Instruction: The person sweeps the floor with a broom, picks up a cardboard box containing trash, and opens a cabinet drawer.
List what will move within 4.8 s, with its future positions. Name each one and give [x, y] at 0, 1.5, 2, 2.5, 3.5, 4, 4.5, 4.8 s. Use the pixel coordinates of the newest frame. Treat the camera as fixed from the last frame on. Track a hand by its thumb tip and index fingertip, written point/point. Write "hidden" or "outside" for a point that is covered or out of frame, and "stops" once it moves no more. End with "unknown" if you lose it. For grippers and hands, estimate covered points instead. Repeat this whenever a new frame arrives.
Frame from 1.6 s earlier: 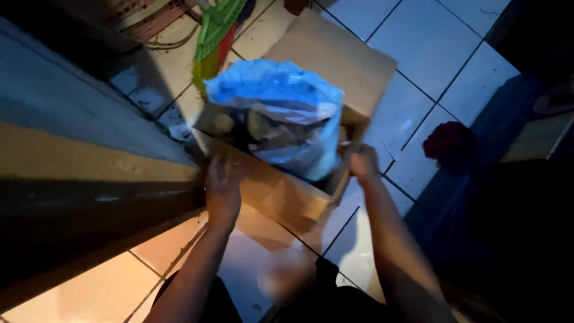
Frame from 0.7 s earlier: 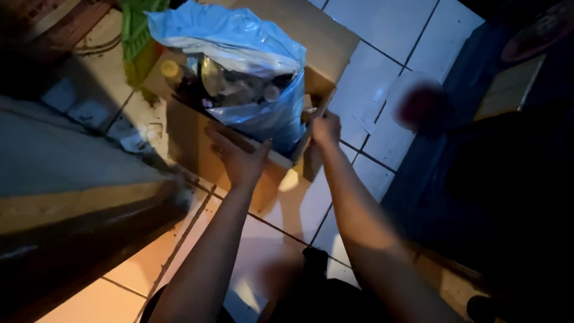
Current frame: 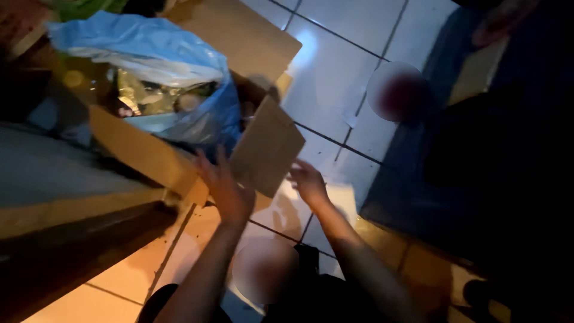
open cardboard box with blue trash bag: [184, 103] [185, 102] [190, 94] [184, 99] [185, 103] [177, 106] [188, 106] [195, 108]
small white scrap of litter: [350, 121] [350, 121] [342, 130] [336, 118] [297, 122] [272, 125] hidden hidden
left hand: [246, 173]/[214, 149] [202, 144]/[182, 133] [229, 152]/[212, 138] [227, 159]/[229, 152] [229, 163]/[225, 157] [239, 161]/[227, 151] [225, 160]/[221, 152] [227, 155]/[218, 152]
right hand: [295, 172]/[294, 162] [316, 112]/[315, 103] [345, 137]/[351, 136] [336, 121]/[345, 114] [322, 185]/[327, 170] [267, 131]/[272, 117] [351, 165]/[346, 163] [349, 209]/[345, 210]

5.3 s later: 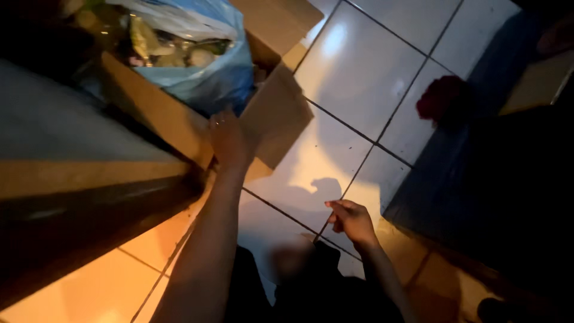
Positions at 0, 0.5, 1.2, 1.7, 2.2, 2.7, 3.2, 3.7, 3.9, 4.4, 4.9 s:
open cardboard box with blue trash bag: [202, 72] [170, 123] [170, 123] [170, 123] [170, 123] hidden hidden hidden hidden hidden hidden
left hand: [248, 132]/[232, 106] [220, 205]/[205, 205] outside unknown
right hand: [334, 204]/[328, 205] [290, 207]/[282, 174] outside unknown

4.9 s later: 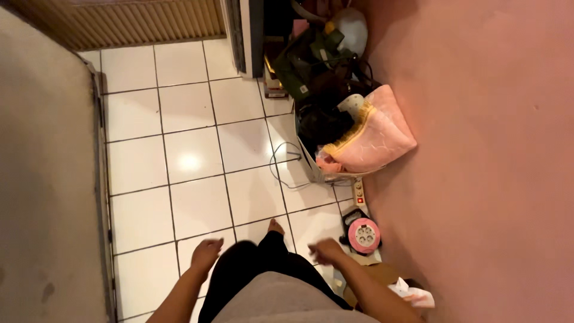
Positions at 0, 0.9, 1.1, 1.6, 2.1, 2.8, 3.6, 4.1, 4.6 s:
dark green backpack: [307, 61] [307, 61] [307, 61] [307, 61] [307, 61] [312, 60] [317, 60] [320, 50] [320, 54]
left hand: [223, 238]/[220, 242] [206, 175]/[204, 183] [186, 169]/[184, 176] [211, 112]/[212, 120] [284, 47]/[282, 55] [312, 61]/[309, 68] [333, 42]/[335, 48] [303, 53]/[296, 33] [293, 58]/[293, 48]
right hand: [307, 244]/[310, 255] [306, 194]/[307, 201] [289, 188]/[290, 194] [296, 147]/[294, 154] [313, 65]/[309, 70] [326, 56]/[334, 49] [336, 58]/[368, 44] [349, 53]/[355, 51] [348, 38]/[352, 39]

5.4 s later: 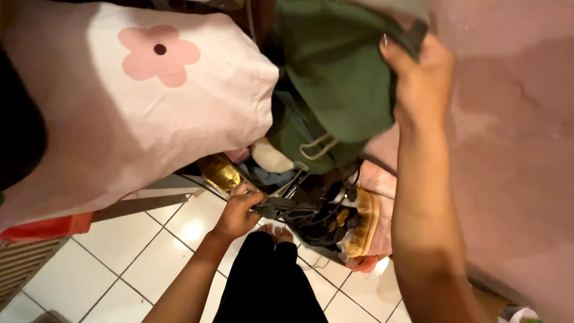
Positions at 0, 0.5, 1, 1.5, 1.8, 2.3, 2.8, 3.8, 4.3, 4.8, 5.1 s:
dark green backpack: [336, 90] [290, 114] [293, 116] [283, 119] [275, 133] [260, 173] stops
left hand: [257, 213]/[264, 200] [265, 187]/[263, 173] [264, 160]/[253, 150] [270, 177]/[266, 164] [261, 169]/[240, 153] [256, 185]/[256, 182] [257, 195]/[258, 191] [236, 222]/[234, 222] [293, 233]/[291, 233] [312, 238]/[304, 237] [317, 245]/[313, 240]
right hand: [386, 49]/[391, 33] [298, 78]/[311, 70] [296, 86]/[311, 72] [294, 99]/[306, 91] [296, 129]/[313, 102] [294, 183]/[300, 177] [280, 201]/[288, 192] [341, 279]/[341, 282] [334, 254]/[326, 259] outside outside

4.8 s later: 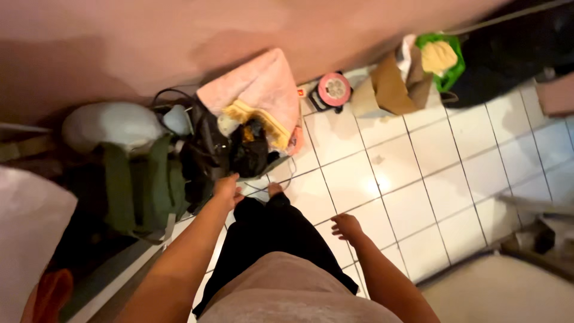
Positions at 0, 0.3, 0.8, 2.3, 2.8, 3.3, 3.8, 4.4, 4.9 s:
left hand: [238, 174]/[236, 179] [243, 175]/[240, 174] [337, 179]/[326, 178] [424, 99]/[416, 104] [402, 81]/[395, 86] [445, 84]/[440, 87] [539, 116]/[527, 120] outside outside
right hand: [334, 217]/[331, 219] [332, 223]/[331, 229] [384, 203]/[373, 204] [464, 122]/[454, 125] [468, 103]/[458, 108] [484, 133]/[478, 135] [556, 143]/[549, 140] outside outside

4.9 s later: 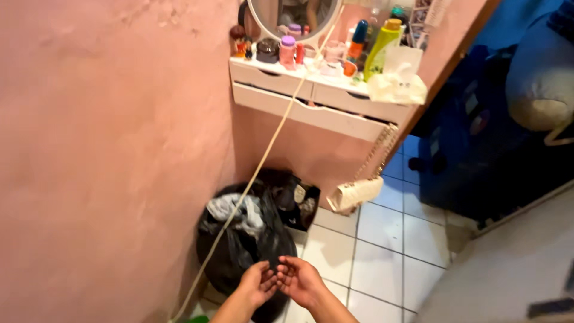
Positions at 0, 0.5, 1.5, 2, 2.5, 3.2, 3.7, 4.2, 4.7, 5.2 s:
wide white vanity drawer: [312, 115] [312, 115] [312, 115] [312, 115] [312, 115] [312, 115] [312, 115] [303, 107] stops
left hand: [265, 263]/[268, 266] [258, 215]/[259, 219] [246, 189]/[247, 189] [242, 167]/[243, 168] [253, 151]/[253, 150] [275, 152]/[274, 156] [274, 132]/[273, 139] [286, 100]/[250, 94] [278, 104]/[250, 97] [271, 96]/[255, 91]
right hand: [289, 258]/[283, 260] [274, 202]/[268, 202] [259, 185]/[254, 184] [260, 169]/[252, 169] [277, 147]/[270, 147] [299, 144]/[294, 144] [317, 131]/[315, 132] [332, 118]/[346, 105] [324, 124]/[348, 106] [307, 123]/[329, 109]

